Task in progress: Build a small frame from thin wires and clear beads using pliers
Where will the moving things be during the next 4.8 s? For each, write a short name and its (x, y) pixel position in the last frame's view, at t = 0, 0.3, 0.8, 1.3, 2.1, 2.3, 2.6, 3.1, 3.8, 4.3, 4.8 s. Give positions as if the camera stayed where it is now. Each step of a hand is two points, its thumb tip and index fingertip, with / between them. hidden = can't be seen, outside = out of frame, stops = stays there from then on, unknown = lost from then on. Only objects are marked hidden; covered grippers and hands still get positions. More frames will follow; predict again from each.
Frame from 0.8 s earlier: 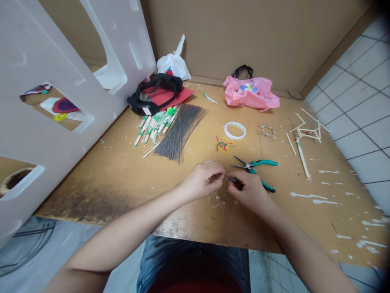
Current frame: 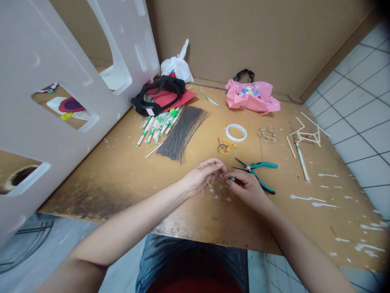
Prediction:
wire frame with clear beads: (220, 186) (219, 186) (219, 187) (220, 185) (216, 193) (216, 190) (216, 192) (218, 187) (218, 188) (215, 187) (214, 188)
teal-handled pliers: (252, 169) (252, 169) (252, 169) (252, 169) (256, 171) (271, 171) (265, 187) (261, 184) (258, 187) stops
left hand: (224, 165)/(223, 170) (223, 163)/(222, 168) (225, 164)/(223, 169) (223, 163)/(222, 169) (221, 167)/(218, 173) (220, 164)/(217, 171) (221, 167)/(218, 172) (222, 171)/(220, 169) (228, 177)/(223, 174) (223, 167)/(220, 171) (222, 170)/(218, 175)
right hand: (228, 180)/(222, 182) (226, 179)/(221, 181) (225, 180)/(221, 184) (226, 181)/(221, 180) (264, 179)/(261, 169) (275, 184)/(265, 171) (282, 196)/(263, 183) (278, 194)/(260, 184) (274, 196)/(260, 182) stops

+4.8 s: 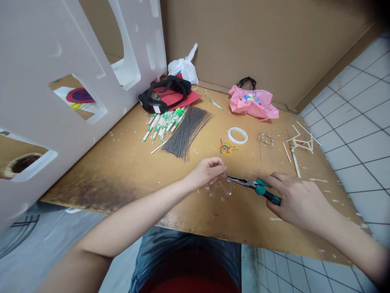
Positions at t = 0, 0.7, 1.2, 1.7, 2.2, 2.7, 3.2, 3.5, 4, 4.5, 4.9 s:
wire frame with clear beads: (219, 185) (219, 185) (219, 186) (219, 187) (220, 188) (221, 189) (220, 189) (221, 188) (228, 179) (229, 175) (231, 173)
teal-handled pliers: (258, 186) (258, 187) (258, 188) (256, 190) (256, 192) (258, 195) (260, 192) (256, 191) (263, 190) (263, 189) (270, 186)
left hand: (227, 169)/(223, 173) (228, 170)/(223, 173) (227, 171)/(223, 174) (227, 171)/(223, 174) (231, 174)/(225, 173) (235, 171)/(227, 178) (234, 171)/(227, 178) (233, 167)/(227, 174) (231, 168)/(230, 166) (231, 167)/(229, 167) (230, 168)/(229, 170)
right hand: (272, 195)/(261, 182) (271, 194)/(261, 180) (271, 196)/(261, 184) (272, 203)/(254, 191) (270, 205)/(255, 197) (270, 209)/(257, 203) (274, 206)/(256, 195) (269, 204)/(254, 196) (271, 203)/(260, 196) (269, 202)/(258, 188) (272, 198)/(265, 182)

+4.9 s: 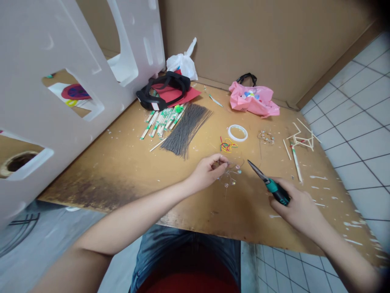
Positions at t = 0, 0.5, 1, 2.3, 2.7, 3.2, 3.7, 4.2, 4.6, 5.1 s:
wire frame with clear beads: (231, 171) (236, 179) (236, 178) (231, 173) (230, 173) (229, 174) (230, 175) stops
teal-handled pliers: (270, 184) (269, 162) (269, 163) (256, 178) (255, 179) (256, 177) (261, 176) (264, 175) (260, 177) (260, 180)
left hand: (230, 165)/(229, 167) (234, 172)/(232, 175) (235, 171)/(233, 173) (229, 166)/(229, 169) (227, 165)/(228, 168) (228, 164)/(228, 169) stops
right hand: (272, 195)/(265, 180) (261, 183)/(249, 168) (262, 181)/(254, 167) (258, 184)/(262, 170) (258, 185)/(261, 172) (260, 184)/(262, 170) (266, 183)/(266, 167) (270, 182)/(269, 165) (265, 184)/(268, 168) (265, 189)/(268, 172)

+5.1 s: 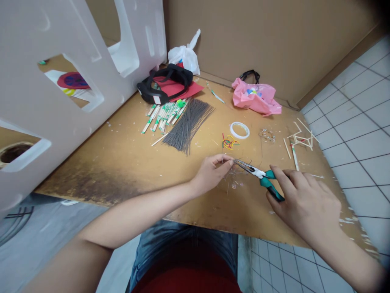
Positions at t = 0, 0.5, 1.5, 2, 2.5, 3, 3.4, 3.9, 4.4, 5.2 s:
wire frame with clear beads: (236, 174) (236, 175) (236, 176) (236, 176) (235, 174) (234, 173) (227, 165) (228, 159) (231, 163) (232, 163)
teal-handled pliers: (264, 177) (266, 176) (265, 175) (265, 175) (262, 174) (261, 175) (256, 179) (252, 168) (258, 164) (258, 164)
left hand: (234, 162)/(235, 166) (234, 162)/(235, 167) (234, 163)/(235, 167) (233, 162)/(235, 166) (231, 161)/(235, 165) (231, 161)/(234, 165) (225, 152)/(226, 157) (228, 147)/(228, 149) (230, 150)/(232, 152) (227, 160)/(226, 158)
right hand: (269, 186)/(272, 169) (271, 182)/(274, 166) (272, 182)/(273, 167) (273, 182)/(273, 168) (268, 181)/(271, 167) (271, 181)/(270, 168) (264, 187)/(260, 169) (251, 174)/(254, 164) (242, 161)/(235, 157) (243, 157)/(239, 157)

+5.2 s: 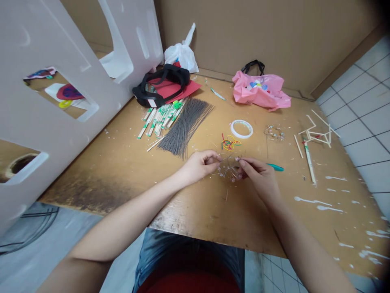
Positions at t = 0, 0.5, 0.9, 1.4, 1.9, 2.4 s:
right hand: (240, 161)/(237, 161) (246, 159)/(242, 158) (240, 164)/(238, 157) (240, 166)/(234, 158) (233, 168)/(231, 160) (236, 166)/(235, 157)

